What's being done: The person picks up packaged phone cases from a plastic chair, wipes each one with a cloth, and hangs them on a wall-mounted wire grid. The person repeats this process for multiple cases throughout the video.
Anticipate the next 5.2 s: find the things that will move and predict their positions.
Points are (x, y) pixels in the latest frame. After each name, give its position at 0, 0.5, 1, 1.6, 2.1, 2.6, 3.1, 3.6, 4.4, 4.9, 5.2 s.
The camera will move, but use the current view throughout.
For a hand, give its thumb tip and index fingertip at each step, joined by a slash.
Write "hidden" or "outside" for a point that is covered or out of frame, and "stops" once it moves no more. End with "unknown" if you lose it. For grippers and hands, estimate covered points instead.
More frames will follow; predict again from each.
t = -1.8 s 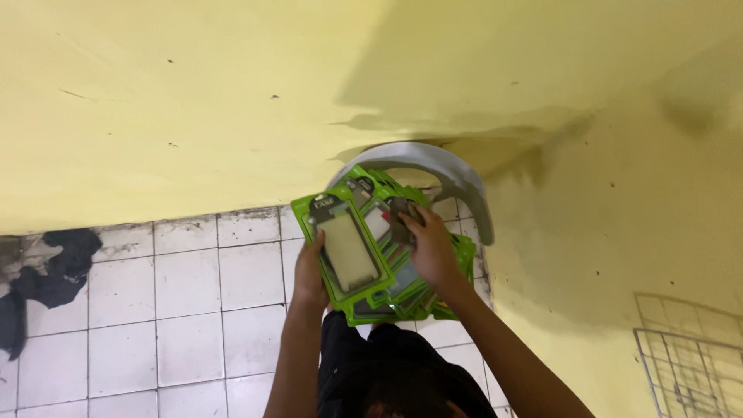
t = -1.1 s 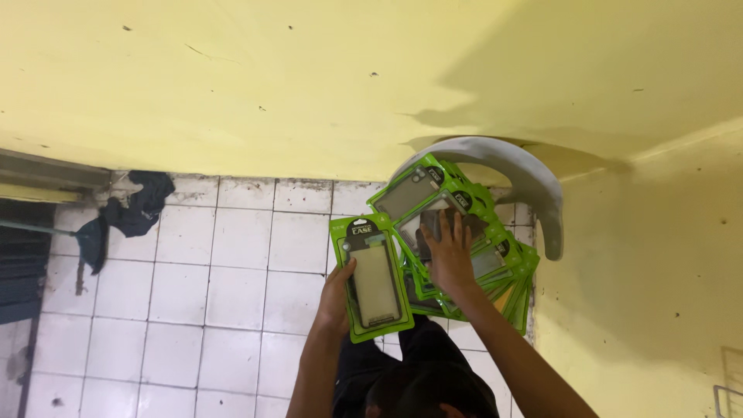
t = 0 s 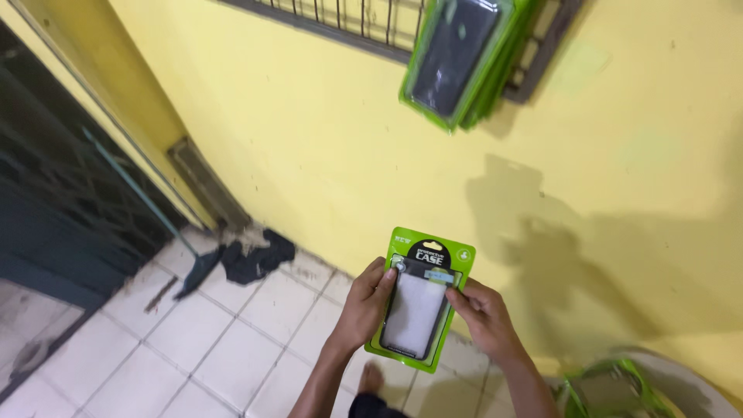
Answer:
green packaged white phone case: (418, 301) (441, 153) (469, 75) (443, 48) (545, 199) stops
left hand: (395, 269)/(401, 281) (418, 133)/(433, 125) (455, 42)/(461, 45) (407, 48)/(402, 22) (383, 203)/(387, 221) (464, 374)/(461, 396) outside outside outside outside outside/(631, 417)
right hand: (450, 293)/(440, 292) (470, 169)/(465, 162) (513, 81)/(507, 93) (470, 81)/(465, 105) (444, 276)/(433, 280) outside outside outside outside outside outside

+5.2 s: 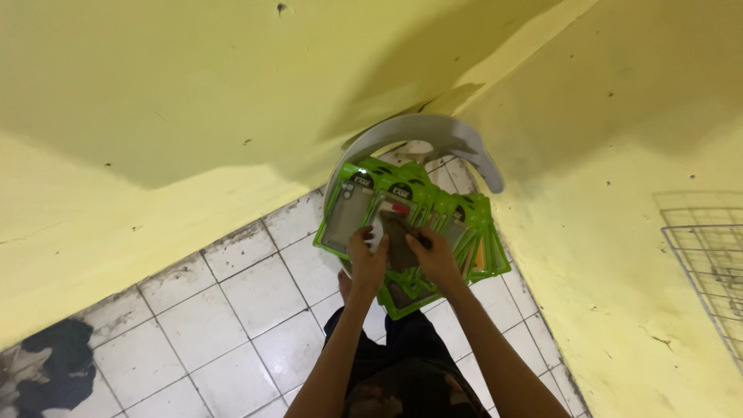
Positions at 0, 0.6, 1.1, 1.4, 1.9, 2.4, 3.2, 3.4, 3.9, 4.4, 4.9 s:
green packaged grey phone case: (347, 210) (346, 209) (350, 213) (351, 212) (401, 272) (393, 324) (367, 370) (376, 380) (363, 375) (364, 366) (377, 376)
brown wiping cloth: (399, 243) (460, 266) (457, 265) (455, 264) (422, 214) (433, 374) outside (387, 381) outside outside (380, 348)
left hand: (387, 239)/(368, 226) (359, 242)/(323, 221) (344, 239)/(327, 226) (347, 238)/(339, 230) (397, 300)/(416, 259) (348, 401)/(410, 320) (329, 414)/(365, 370) outside/(384, 407) outside/(343, 386) outside/(356, 387) outside/(374, 365)
right hand: (408, 239)/(411, 234) (481, 261)/(465, 256) (474, 261)/(463, 253) (470, 264)/(460, 252) (428, 274)/(420, 237) outside outside outside/(381, 406) outside outside (400, 355)/(383, 315)

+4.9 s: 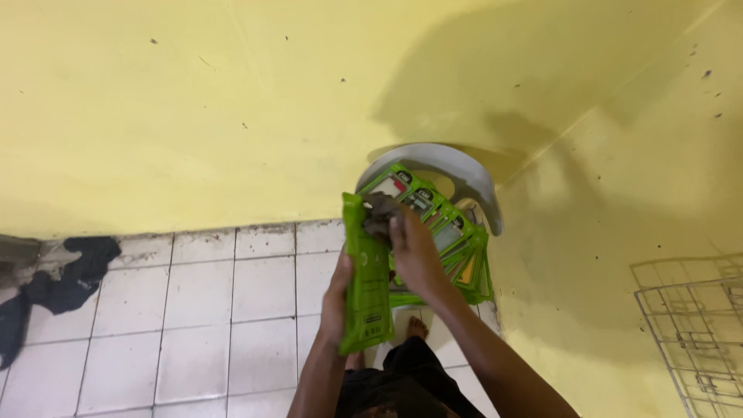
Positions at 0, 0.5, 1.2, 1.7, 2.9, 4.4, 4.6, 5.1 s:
green packaged grey phone case: (365, 276) (381, 303) (379, 290) (332, 283) (129, 195) outside (73, 6) outside
brown wiping cloth: (382, 215) (425, 229) (407, 226) (420, 238) stops
left hand: (343, 257)/(371, 242) (365, 270)/(361, 255) (363, 264)/(346, 255) (310, 270)/(284, 260) (47, 202)/(41, 196) outside outside (73, 171)/(80, 175)
right hand: (395, 220)/(390, 203) (426, 245)/(431, 218) (411, 243)/(401, 216) (359, 247)/(349, 260) (109, 174)/(97, 165) outside/(7, 10) outside/(17, 26) (189, 198)/(187, 214)

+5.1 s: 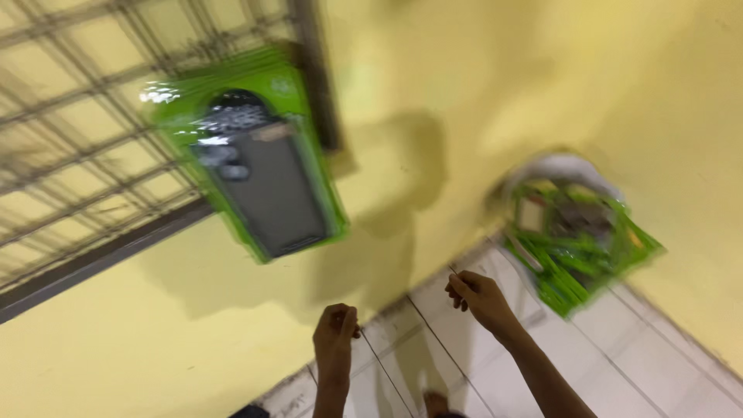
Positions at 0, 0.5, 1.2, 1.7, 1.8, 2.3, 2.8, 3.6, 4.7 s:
green packaged case with red label: (531, 212) (531, 212) (531, 212) (531, 212) (531, 212) (531, 212) (530, 204) (532, 193) (655, 254)
brown wiping cloth: (580, 216) (580, 216) (580, 216) (577, 217) (584, 218) (652, 225) (638, 215) (631, 195) (642, 236)
left hand: (353, 307)/(352, 310) (513, 327)/(509, 320) (577, 244)/(559, 225) (585, 242)/(561, 210) (587, 240)/(559, 210) (547, 223)/(518, 206) (543, 225)/(515, 212) (541, 215)/(531, 212) (632, 264)/(615, 238)
right hand: (452, 276)/(449, 294) (645, 370)/(626, 363) (601, 248)/(600, 219) (610, 224)/(581, 200) (613, 227)/(595, 200) (671, 221)/(653, 219) (643, 205)/(627, 206) (635, 187)/(623, 183) (688, 259)/(661, 235)

